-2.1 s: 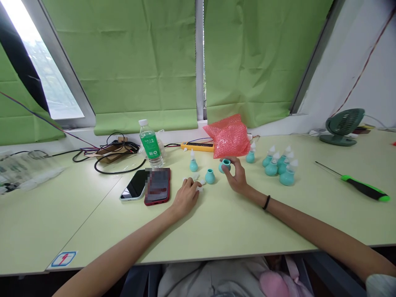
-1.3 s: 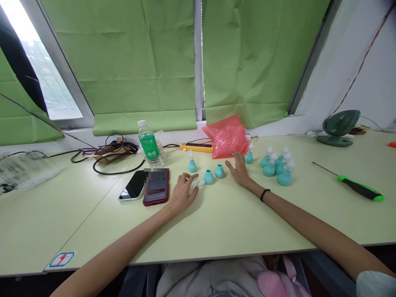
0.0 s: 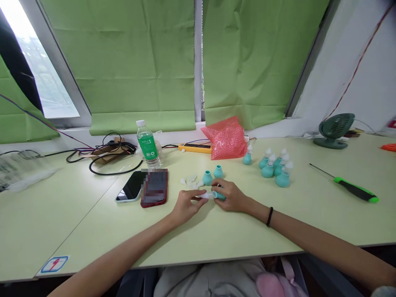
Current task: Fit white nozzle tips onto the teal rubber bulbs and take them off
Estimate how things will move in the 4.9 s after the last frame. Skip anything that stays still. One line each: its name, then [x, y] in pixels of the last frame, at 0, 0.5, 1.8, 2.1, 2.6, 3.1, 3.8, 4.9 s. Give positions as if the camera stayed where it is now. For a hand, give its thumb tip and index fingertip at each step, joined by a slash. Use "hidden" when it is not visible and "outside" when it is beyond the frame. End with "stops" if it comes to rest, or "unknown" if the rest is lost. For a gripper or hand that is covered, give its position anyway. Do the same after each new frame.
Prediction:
teal rubber bulb: [219, 195] [218, 191] [218, 203] [218, 204] [216, 198] [213, 198] [220, 200] [213, 208]
white nozzle tip: [207, 196] [198, 185] [206, 191] [207, 191] [207, 189] [206, 189] [205, 190] [196, 193]
left hand: [207, 199]/[208, 192] [199, 190]/[197, 187] [206, 196]/[207, 194] [206, 197]/[207, 196] [207, 194]/[208, 196] [206, 193]/[207, 195] [200, 194]/[200, 197] [208, 194]/[197, 212]
right hand: [216, 196]/[211, 192] [213, 194]/[212, 186] [211, 198]/[215, 199] [211, 198]/[215, 199] [210, 197]/[215, 198] [208, 197]/[211, 193] [210, 192]/[207, 196] [206, 214]/[205, 209]

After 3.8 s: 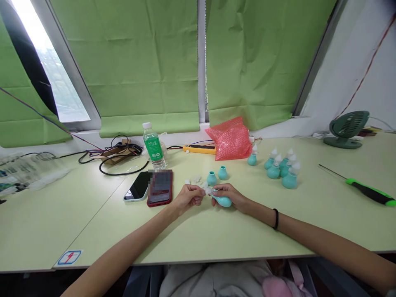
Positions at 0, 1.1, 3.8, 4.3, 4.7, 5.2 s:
teal rubber bulb: [223, 200] [217, 208] [222, 180] stops
white nozzle tip: [209, 191] [200, 193] [208, 192] stops
left hand: [204, 194]/[204, 197] [211, 195]/[201, 211] [204, 195]/[209, 190] [205, 197]/[209, 189] [203, 198]/[207, 187] [202, 194]/[205, 190]
right hand: [213, 192]/[211, 196] [210, 214]/[209, 209] unknown

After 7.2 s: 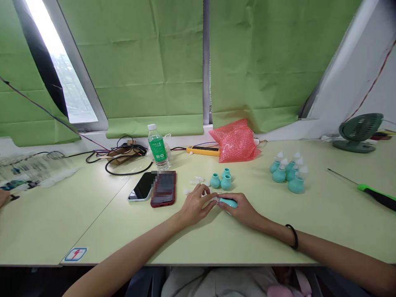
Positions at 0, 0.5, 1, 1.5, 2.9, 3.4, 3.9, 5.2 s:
teal rubber bulb: [228, 203] [228, 204] [228, 204] [234, 196] [223, 213] [243, 180] [237, 180] [237, 181]
white nozzle tip: [215, 200] [215, 199] [215, 197] [220, 188] [212, 211] [208, 197] [209, 194] hidden
left hand: [214, 202]/[218, 194] [215, 201]/[217, 203] [214, 199]/[216, 201] [201, 192]/[204, 194] [216, 202]/[206, 213] [208, 203]/[211, 194] [202, 199]/[207, 195] [208, 200]/[212, 195]
right hand: [220, 203]/[215, 196] [220, 203]/[215, 198] [221, 203]/[216, 197] [225, 196]/[224, 188] [217, 219]/[217, 218] [237, 175]/[240, 178] [235, 178]/[237, 176] [274, 177]/[267, 175]

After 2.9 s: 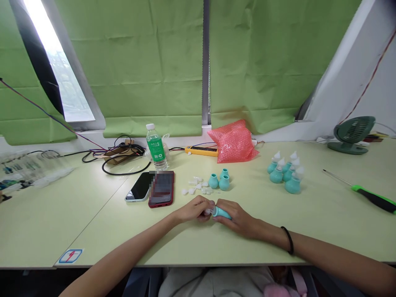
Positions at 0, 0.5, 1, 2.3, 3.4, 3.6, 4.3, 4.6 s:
teal rubber bulb: [222, 214] [241, 180] [235, 180] stops
teal rubber bulb: [276, 176] [276, 176] [276, 176] hidden [252, 170] [250, 161] [225, 208] [225, 205]
white nozzle tip: [210, 211] [206, 197] [207, 194] hidden hidden hidden hidden hidden
white nozzle tip: [281, 163] [281, 163] [281, 163] hidden [249, 160] [246, 146] [208, 198] [207, 197]
left hand: [214, 202]/[205, 214] [206, 203]/[209, 195] [200, 199]/[205, 195] [206, 200]/[210, 195] [208, 200]/[212, 196] [209, 198]/[211, 193] [211, 197]/[205, 211] [204, 189]/[203, 207]
right hand: [215, 220]/[215, 218] [235, 176]/[238, 178] [233, 178]/[235, 177] [271, 178]/[264, 175] [251, 174]/[248, 166] [250, 167]/[249, 161] [223, 215]/[223, 212] [222, 210]/[223, 211]

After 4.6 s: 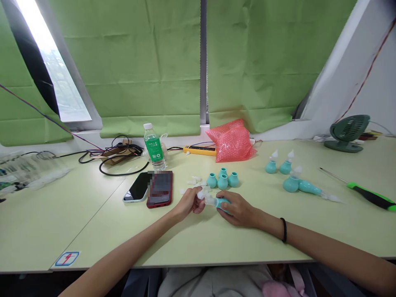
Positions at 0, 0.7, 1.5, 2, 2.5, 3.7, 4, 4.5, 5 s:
white nozzle tip: [205, 196] [211, 192] [212, 192] [212, 192] [211, 193] [212, 198] [212, 197] [212, 197] [219, 195]
left hand: [203, 188]/[202, 207] [201, 193]/[203, 182] [210, 199]/[212, 197] [210, 196]/[211, 197] [209, 197]/[211, 199] [206, 202]/[209, 202] [206, 199]/[207, 202] [205, 198]/[207, 200] [200, 194]/[202, 197]
right hand: [221, 210]/[221, 210] [222, 203]/[228, 202] [219, 206]/[211, 187] [217, 204]/[212, 185] [217, 206]/[211, 187] [222, 207]/[219, 189] [221, 207]/[219, 189] [222, 207]/[219, 191] [222, 204]/[219, 186]

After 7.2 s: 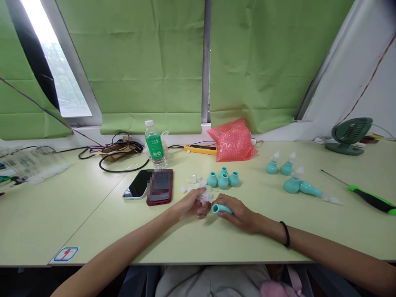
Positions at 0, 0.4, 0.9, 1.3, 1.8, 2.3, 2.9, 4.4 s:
teal rubber bulb: [222, 210] [247, 170] [238, 170] stops
teal rubber bulb: [272, 167] [272, 167] [272, 167] [272, 167] [266, 163] [261, 158] [225, 202] [226, 204]
white nozzle tip: [276, 156] [276, 156] [276, 156] [276, 156] [265, 150] [256, 144] [215, 201] [214, 194]
left hand: [207, 188]/[204, 205] [213, 202]/[213, 197] [205, 200]/[209, 197] [205, 201]/[210, 197] [206, 201]/[211, 197] [206, 198]/[210, 194] [216, 206]/[214, 202] [196, 190]/[201, 186]
right hand: [219, 213]/[214, 209] [241, 171]/[242, 165] [240, 168]/[238, 164] [242, 168]/[245, 154] [259, 165]/[263, 152] [258, 158]/[259, 144] [217, 206]/[209, 194] [218, 197]/[213, 193]

